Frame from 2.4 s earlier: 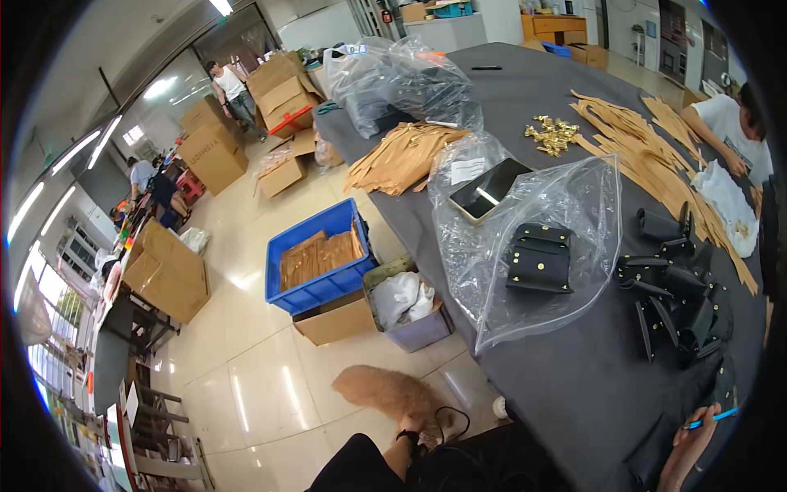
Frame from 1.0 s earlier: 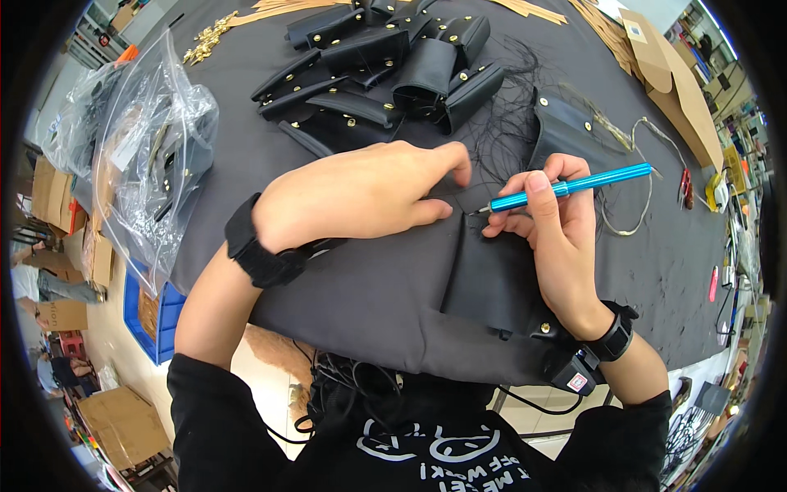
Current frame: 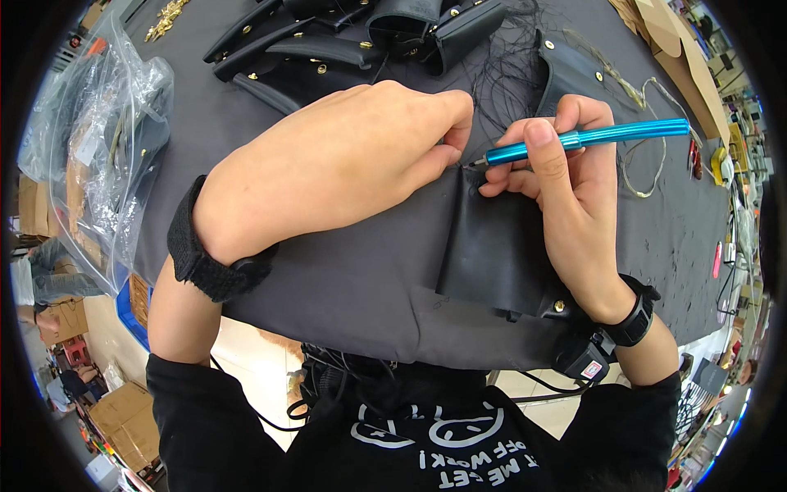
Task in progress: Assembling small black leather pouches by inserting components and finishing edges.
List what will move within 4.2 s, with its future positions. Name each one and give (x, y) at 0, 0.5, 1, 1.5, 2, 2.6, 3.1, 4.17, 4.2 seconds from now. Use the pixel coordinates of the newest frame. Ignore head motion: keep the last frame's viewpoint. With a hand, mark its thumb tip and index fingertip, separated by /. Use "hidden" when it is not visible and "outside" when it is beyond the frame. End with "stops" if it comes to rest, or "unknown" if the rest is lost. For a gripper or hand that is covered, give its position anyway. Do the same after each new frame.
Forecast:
blue thread-burner pen: (578, 139) (584, 135) (608, 154) (618, 139) (637, 129) (645, 116) (647, 120) (670, 125) (670, 126)
left hand: (446, 153)/(438, 141) (439, 147)/(435, 132) (415, 282)/(392, 263) (299, 328)/(297, 328) (320, 339)/(301, 346) (326, 354)/(309, 357) (334, 361)/(327, 362) (334, 281)/(333, 280) (333, 282)/(331, 281)
right hand: (541, 124)/(551, 122) (564, 111)/(564, 114) (595, 129)/(585, 129) (596, 117)/(578, 117) (625, 121)/(604, 121) (641, 116)/(613, 96) (639, 116)/(617, 107) (664, 110)/(641, 101) (663, 110)/(639, 101)

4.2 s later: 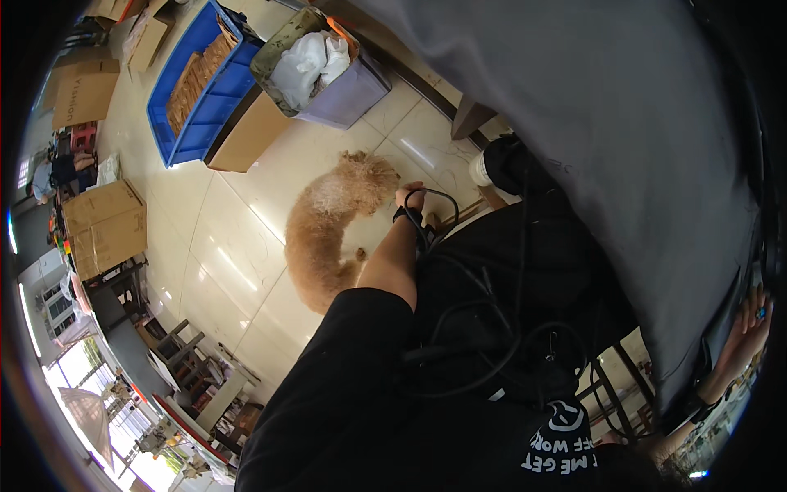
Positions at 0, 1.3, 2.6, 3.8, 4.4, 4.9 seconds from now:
left hand: (423, 187)/(419, 185) (421, 186)/(421, 169) (429, 167)/(424, 153) (415, 177)/(409, 169) (409, 153)/(399, 137) (404, 147)/(391, 128)

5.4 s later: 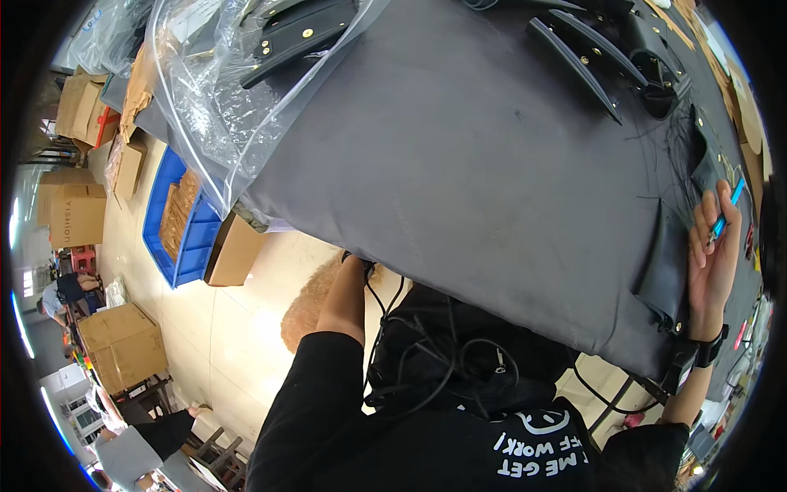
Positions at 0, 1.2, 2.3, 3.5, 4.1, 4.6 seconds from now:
blue thread-burner pen: (727, 210) (724, 209) (760, 219) hidden (729, 256) (733, 256)
black leather pouch: (665, 268) (665, 268) (665, 268) (667, 225) (666, 223) (679, 234)
left hand: (366, 230)/(351, 219) (427, 240)/(420, 228) (689, 298)/(696, 225) (651, 265)/(685, 237) (638, 265)/(667, 240) (658, 252)/(669, 231)
right hand: (725, 193)/(714, 184) (723, 192)/(711, 183) (763, 198)/(758, 206) unknown

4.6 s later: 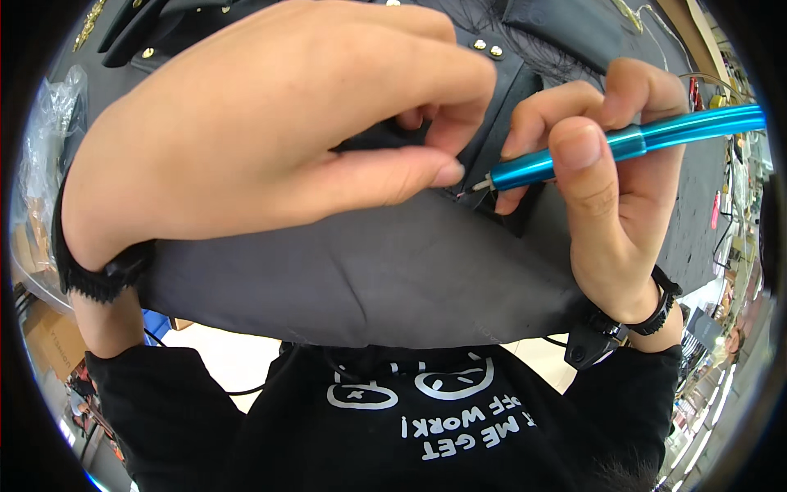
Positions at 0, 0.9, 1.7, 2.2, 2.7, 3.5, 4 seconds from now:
blue thread-burner pen: (621, 145) (594, 158) (688, 151) outside outside outside outside
black leather pouch: (473, 129) (476, 143) (436, 118) (496, 172) (474, 138) (468, 135) (474, 141)
left hand: (416, 184)/(425, 140) (442, 145)/(431, 107) (294, 120)/(274, 65) (349, 112)/(334, 75) (315, 68)/(313, 53) (325, 65)/(334, 44) (297, 45)/(315, 37)
right hand: (568, 183)/(606, 105) (563, 154)/(582, 89) (707, 77)/(675, 75) unknown

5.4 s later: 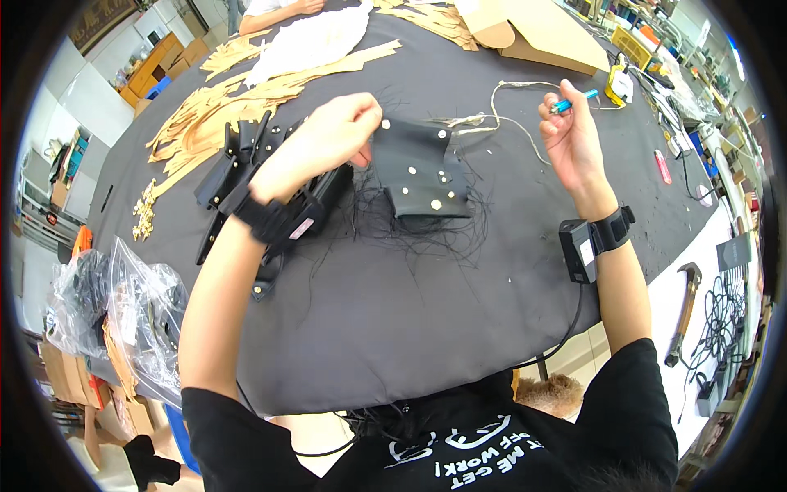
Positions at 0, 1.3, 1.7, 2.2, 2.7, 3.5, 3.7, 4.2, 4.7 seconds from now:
blue thread-burner pen: (573, 101) (587, 103) (583, 103) (548, 118) (482, 177) (476, 189) (480, 189) (477, 193) (464, 198)
black leather pouch: (416, 166) (374, 67) (331, 59) (313, 46) (437, 78) (430, 88) (434, 94) (440, 99) (241, 54)
left hand: (382, 114)/(377, 126) (358, 52)/(337, 33) (289, 54)/(287, 63) (258, 63)/(243, 67) (404, 88)/(374, 77) (390, 98)/(371, 110) (396, 104)/(366, 103) (401, 108)/(378, 117) (170, 81)/(171, 82)
right hand: (567, 83)/(563, 92) (580, 83)/(577, 94) (577, 85)/(573, 93) (535, 105)/(531, 108) (473, 146)/(441, 148) (459, 159)/(434, 161) (466, 153)/(452, 164) (461, 157)/(450, 173) (443, 201)/(428, 199)

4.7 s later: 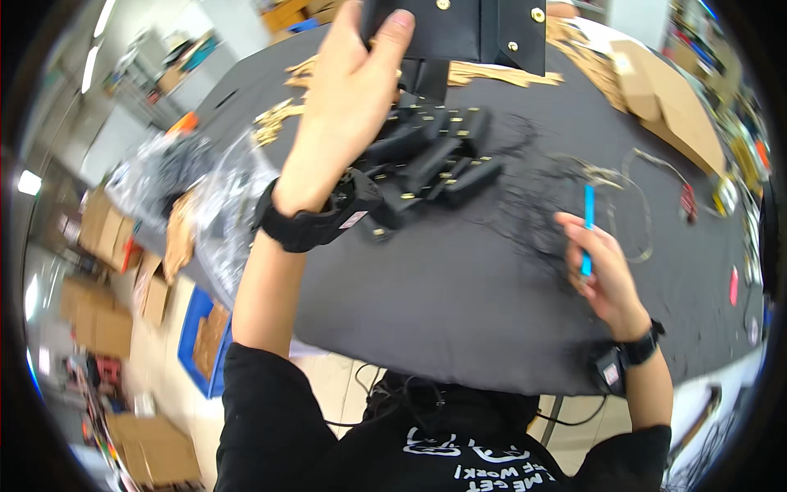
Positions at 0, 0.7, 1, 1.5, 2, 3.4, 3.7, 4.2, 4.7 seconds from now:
blue thread-burner pen: (588, 231) (589, 233) (592, 233) (590, 230) (621, 220) (638, 222) (613, 237) (571, 266) (568, 266)
black leather pouch: (457, 25) (260, 225) (260, 225) hidden hidden hidden hidden hidden hidden
black leather pouch: hidden hidden hidden hidden (335, 8) (507, 314) (504, 314) (507, 288) (506, 296)
left hand: (411, 13)/(391, 14) (242, 253)/(221, 214) (394, 201)/(383, 186) (433, 94)/(413, 95) outside (482, 323)/(491, 285) (500, 295)/(506, 264) (503, 290)/(492, 259) (502, 287)/(496, 274)
right hand: (573, 226)/(557, 220) (576, 227)/(573, 233) (577, 229)/(572, 228) (574, 227)/(584, 224) (607, 210)/(614, 210) (633, 200)/(626, 197) (613, 212)/(604, 204) (555, 264)/(543, 253) (548, 272)/(544, 273)

